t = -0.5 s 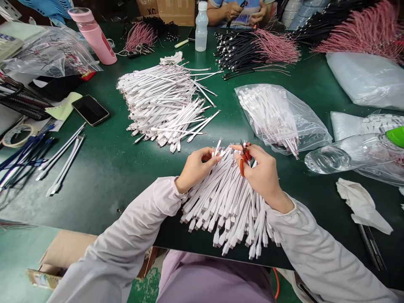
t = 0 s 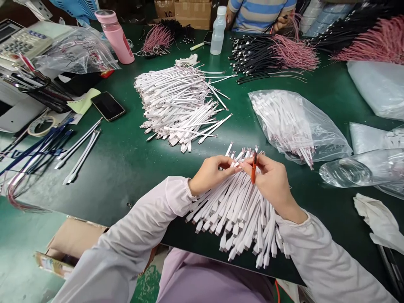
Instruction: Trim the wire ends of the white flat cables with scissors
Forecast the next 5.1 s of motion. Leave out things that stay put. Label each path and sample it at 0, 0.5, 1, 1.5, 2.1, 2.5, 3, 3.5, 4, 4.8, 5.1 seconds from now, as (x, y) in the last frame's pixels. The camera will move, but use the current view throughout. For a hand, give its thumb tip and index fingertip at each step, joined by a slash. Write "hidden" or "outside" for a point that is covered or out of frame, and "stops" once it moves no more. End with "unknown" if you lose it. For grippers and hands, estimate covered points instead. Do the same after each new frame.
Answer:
orange-handled scissors: (254, 166) (258, 165) (255, 167) (258, 166) (253, 165) (256, 163) (252, 166) (251, 167) (263, 160) (247, 174) (248, 174)
left hand: (241, 168)/(235, 171) (239, 161)/(230, 166) (244, 167)/(232, 171) (237, 158)/(231, 165) (239, 160)/(233, 168) (240, 160)/(235, 168) (235, 159)/(238, 162) (236, 158)/(238, 162) (236, 156)/(234, 160) stops
right hand: (239, 164)/(245, 168) (242, 162)/(247, 168) (239, 163)/(239, 164) (244, 161)/(240, 151) (243, 163)/(236, 153) (246, 162)/(239, 153) (245, 163)/(238, 163) (247, 163)/(236, 152) (244, 163)/(241, 154) (230, 176)/(240, 187) (231, 175)/(239, 187)

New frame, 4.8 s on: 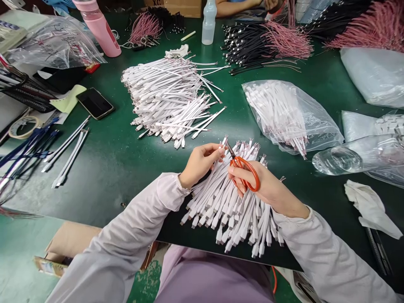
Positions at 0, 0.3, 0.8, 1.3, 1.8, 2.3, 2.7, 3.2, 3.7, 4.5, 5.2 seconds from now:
orange-handled scissors: (241, 167) (241, 167) (242, 166) (248, 163) (243, 161) (248, 158) (238, 171) (238, 171) (237, 171) (251, 160) (214, 171)
left hand: (228, 149)/(226, 151) (229, 149)/(227, 152) (228, 150)/(226, 152) (229, 152)/(226, 153) (231, 155)/(227, 156) (232, 153)/(227, 157) (225, 149)/(223, 149) (225, 150)/(224, 150) (224, 151)/(223, 150) (227, 153)/(231, 151) (190, 120)/(185, 109)
right hand: (224, 170)/(234, 181) (224, 170)/(233, 181) (225, 170)/(232, 180) (230, 163)/(233, 173) (237, 159)/(230, 151) (235, 159)/(233, 153) (223, 169)/(234, 185) (223, 168)/(232, 183) (222, 169)/(226, 183) (234, 157)/(238, 168) (216, 171)/(211, 172)

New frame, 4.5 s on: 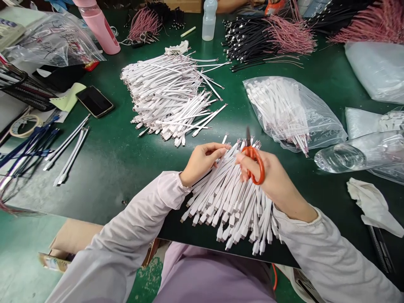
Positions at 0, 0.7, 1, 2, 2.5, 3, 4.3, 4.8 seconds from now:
orange-handled scissors: (252, 157) (215, 169) (215, 169) (215, 169) (213, 169) (221, 173) (243, 155) (244, 153)
thick bunch of white flat cables: hidden (189, 109) (190, 109) (132, 108) (136, 121) (193, 158) (203, 170) (204, 170)
left hand: (228, 150)/(232, 149) (191, 118)/(185, 107) (191, 116)/(188, 110) (148, 92)/(143, 92) (150, 105)/(147, 106) (216, 140)/(214, 138) (228, 156)/(222, 156) (230, 154)/(224, 154)
right hand: (235, 154)/(239, 166) (216, 169)/(212, 170) (216, 169)/(211, 170) (217, 168)/(212, 170) (213, 171)/(211, 172) (217, 172)/(223, 178) (238, 154)/(231, 153) (239, 152)/(232, 152)

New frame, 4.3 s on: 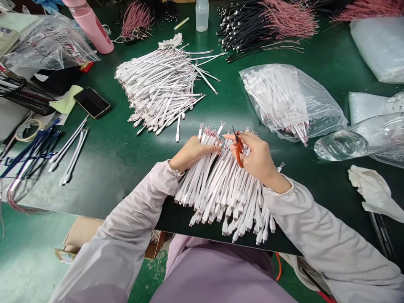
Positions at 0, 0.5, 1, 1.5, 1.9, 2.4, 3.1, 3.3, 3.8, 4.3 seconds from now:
orange-handled scissors: (239, 147) (239, 146) (238, 146) (236, 147) (247, 141) (252, 137) (239, 146) (242, 144) (243, 143) (239, 146)
right hand: (233, 146)/(226, 146) (234, 144)/(228, 145) (233, 144)/(227, 146) (233, 145)/(229, 148) (240, 139)/(233, 130) (243, 137)/(236, 126) (236, 143)/(227, 137) (238, 143)/(232, 144) (239, 141)/(232, 140) (235, 145)/(230, 148)

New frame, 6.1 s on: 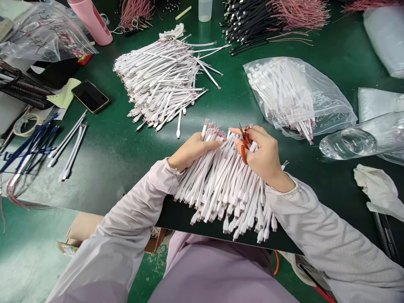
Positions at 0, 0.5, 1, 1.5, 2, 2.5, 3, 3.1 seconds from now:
left hand: (227, 143)/(221, 144) (228, 144)/(221, 141) (229, 143)/(212, 146) (224, 146)/(215, 146) (228, 145)/(217, 143) (229, 145)/(218, 143) (235, 150)/(213, 146) (235, 150)/(213, 146)

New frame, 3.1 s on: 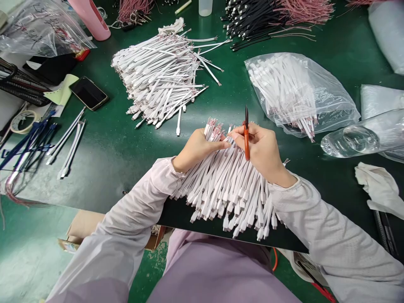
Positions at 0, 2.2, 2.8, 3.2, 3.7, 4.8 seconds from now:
orange-handled scissors: (247, 136) (237, 142) (241, 138) (245, 137) (244, 138) (241, 140)
right hand: (233, 135)/(232, 141) (240, 139)/(227, 130) (234, 137)/(227, 132) (233, 134)/(230, 131) (238, 136)/(232, 131) (236, 136)/(230, 135)

